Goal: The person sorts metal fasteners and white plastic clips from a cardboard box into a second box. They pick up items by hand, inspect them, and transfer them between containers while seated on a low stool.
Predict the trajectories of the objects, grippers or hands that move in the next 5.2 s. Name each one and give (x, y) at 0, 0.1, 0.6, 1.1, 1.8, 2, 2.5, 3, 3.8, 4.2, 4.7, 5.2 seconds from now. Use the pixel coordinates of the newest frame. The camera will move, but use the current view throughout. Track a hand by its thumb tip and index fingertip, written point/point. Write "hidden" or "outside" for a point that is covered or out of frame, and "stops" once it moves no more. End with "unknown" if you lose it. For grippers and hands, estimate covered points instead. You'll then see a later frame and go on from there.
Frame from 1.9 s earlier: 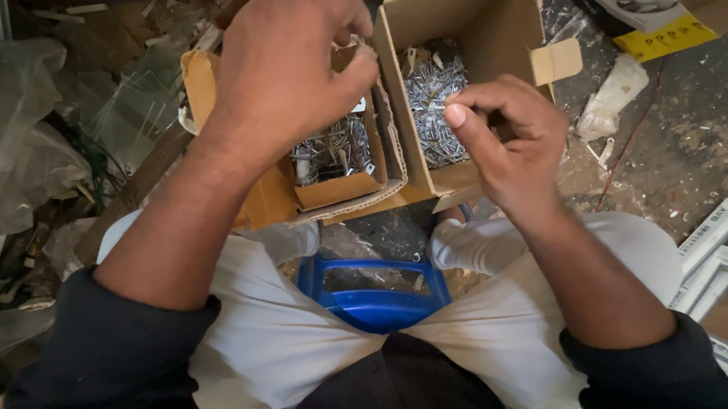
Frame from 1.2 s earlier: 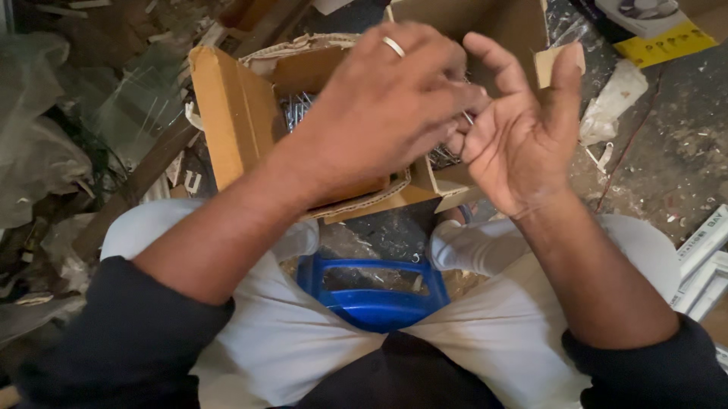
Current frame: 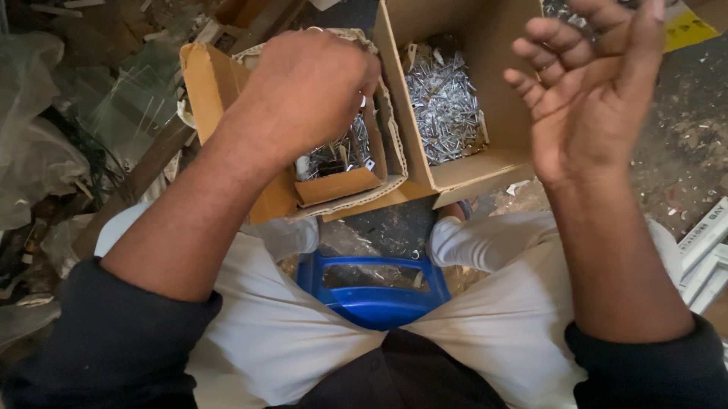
screw with yellow wall plug: hidden hidden hidden hidden hidden hidden hidden hidden hidden (438, 77) (435, 77) (403, 72)
screw with grey wall plug: hidden hidden hidden hidden hidden hidden hidden hidden (467, 91) (501, 47) (490, 57) (482, 68)
left hand: (344, 89)/(360, 86) (334, 93)/(349, 91) (340, 94)/(355, 87) (334, 75)/(336, 62) (315, 80)/(317, 70) (321, 82)/(323, 70) (327, 75)/(331, 64) (326, 80)/(327, 67) (444, 130)/(457, 77) (444, 107)/(453, 51) (440, 103)/(445, 52) (407, 94)/(403, 46)
right hand: (666, 31)/(577, 15) (642, 34)/(565, 33) (570, 45)/(549, 49) (449, 92)/(444, 82) (435, 77)/(440, 75) (431, 102)/(433, 85) (421, 110)/(417, 93) (436, 114)/(439, 99) (452, 109)/(470, 95) (490, 65)/(500, 41) (484, 76)/(492, 31) (493, 74)/(494, 36)

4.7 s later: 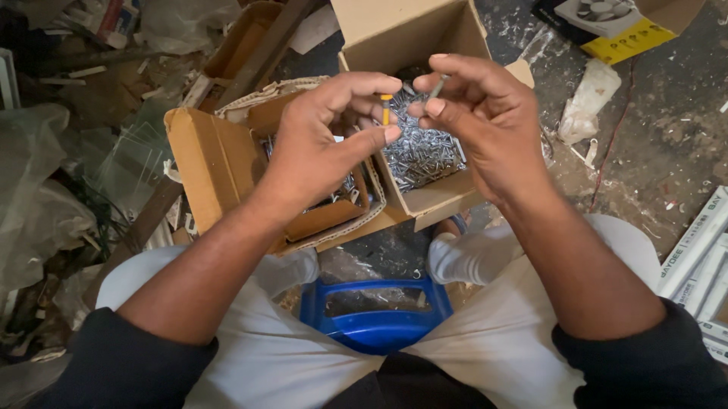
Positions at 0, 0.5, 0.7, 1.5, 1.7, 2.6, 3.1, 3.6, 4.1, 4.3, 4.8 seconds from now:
screw with yellow wall plug: (386, 111) (356, 110) (320, 127) hidden hidden hidden hidden hidden hidden hidden hidden
screw with grey wall plug: (437, 87) (431, 98) (430, 104) (405, 133) (396, 122) hidden hidden hidden hidden hidden hidden
left hand: (393, 134)/(392, 88) (362, 129)/(352, 86) (324, 141)/(319, 115) (391, 157)/(386, 126) (379, 140)/(374, 118) (324, 139)/(321, 125) (330, 150)/(329, 135) (325, 159)/(317, 136) (327, 152)/(318, 132) (322, 149)/(313, 131) (385, 142)/(398, 101)
right hand: (434, 105)/(435, 64) (442, 102)/(438, 68) (440, 106)/(438, 76) (415, 132)/(428, 119) (418, 125)/(423, 106) (451, 91)/(456, 77) (437, 140)/(427, 136) (441, 154)/(419, 123) (424, 133)/(431, 131) (426, 132)/(429, 133) (434, 143)/(440, 126)

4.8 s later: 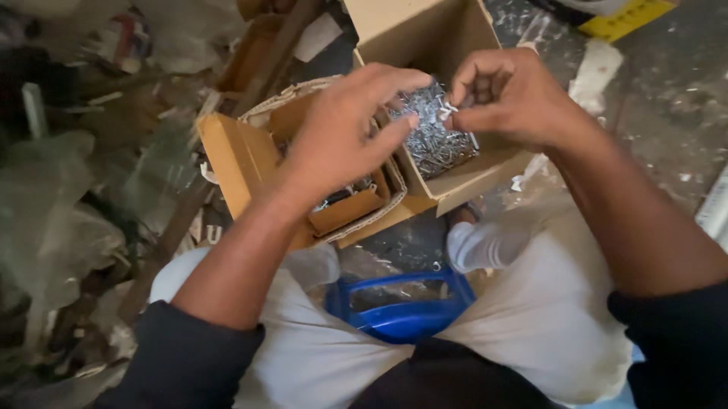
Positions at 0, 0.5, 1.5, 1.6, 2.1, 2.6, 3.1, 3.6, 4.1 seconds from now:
small bunch of silver screws: (447, 110) (452, 97) (454, 94) (456, 94) (454, 97) (443, 112) (462, 87) (446, 107) (454, 89)
left hand: (413, 122)/(423, 82) (437, 107)/(445, 90) (421, 98)/(416, 81) (421, 98)/(422, 70) (381, 129)/(372, 115) (421, 111)/(420, 110) (371, 134)/(357, 114) (422, 108)/(420, 91) (446, 112)/(440, 91)
right hand: (453, 124)/(459, 106) (457, 99)/(454, 86) (461, 80)/(452, 75) (463, 76)/(453, 73) (467, 80)/(455, 81) (453, 100)/(438, 99) (498, 49)/(443, 61) (480, 61)/(421, 76) (500, 53)/(435, 58)

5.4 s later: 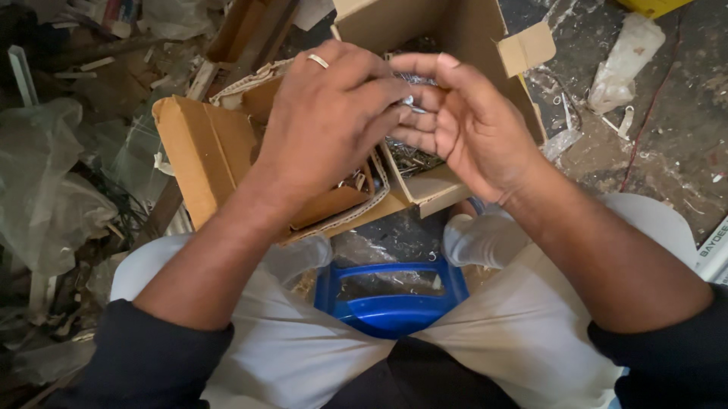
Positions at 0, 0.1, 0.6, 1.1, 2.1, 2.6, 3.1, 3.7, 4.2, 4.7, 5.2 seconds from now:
small white slotted plastic clip: hidden hidden hidden hidden hidden hidden hidden (303, 131) (336, 122) (352, 150) (347, 160)
left hand: (399, 114)/(407, 92) (396, 108)/(399, 86) (367, 105)/(349, 93) (404, 141)/(396, 97) (301, 141)/(296, 137) (282, 131)/(278, 135) (290, 137)/(287, 139) (298, 149)/(284, 138) (335, 133)/(334, 130) (338, 163)/(351, 154) (310, 152)/(322, 135)
right hand: (451, 57)/(393, 65) (435, 79)/(403, 71) (433, 77)/(423, 65) (413, 94)/(430, 88) (374, 180)/(337, 166) (394, 134)/(385, 100) (392, 153)/(385, 117) (382, 150)/(377, 130) (357, 164)/(341, 129) (362, 156)/(354, 137) (366, 164)/(355, 148)

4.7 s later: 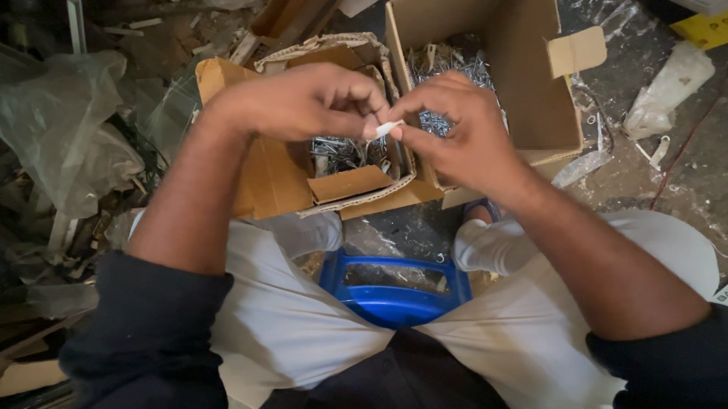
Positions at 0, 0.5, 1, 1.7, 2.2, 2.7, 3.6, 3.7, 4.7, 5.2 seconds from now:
long white plastic strip: (372, 102) (372, 102) (372, 102) (372, 102) (374, 102) (375, 102) (333, 70) (327, 61) hidden hidden
small white slotted plastic clip: (388, 128) (382, 136) (464, 58) (460, 58) (463, 58) (505, 95) hidden hidden (488, 68) (473, 73)
left hand: (373, 139)/(385, 133) (345, 127)/(359, 112) (351, 137)/(358, 129) (340, 111)/(346, 106) (354, 98)/(355, 100) (367, 107)/(359, 92) (334, 47)/(313, 33) (323, 35)/(300, 28) unknown
right hand: (396, 136)/(392, 115) (400, 143)/(392, 125) (487, 56)/(478, 44) (484, 51)/(479, 40) (488, 52)/(484, 41) (525, 24)/(504, 69) (481, 47)/(478, 85) (457, 59)/(459, 83) (468, 20)/(480, 43) (455, 45)/(462, 50)

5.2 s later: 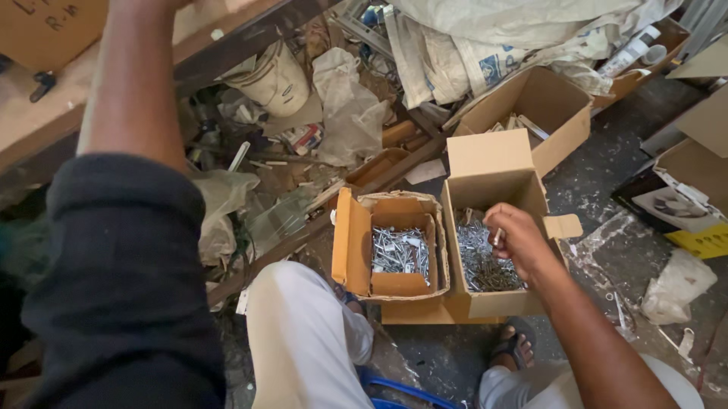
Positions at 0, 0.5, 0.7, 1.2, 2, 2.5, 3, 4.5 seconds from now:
small white slotted plastic clip: (497, 236) (465, 228) (448, 191) (384, 53) hidden hidden hidden hidden
long rusty drill bit: hidden hidden hidden hidden hidden hidden (435, 237) (478, 231)
right hand: (485, 218)/(490, 221) (475, 231)/(479, 221) (476, 236)/(482, 226) (475, 230)/(467, 221) (489, 219)/(488, 220) (478, 231)/(476, 233) (460, 242)/(461, 240) (477, 243)/(469, 226)

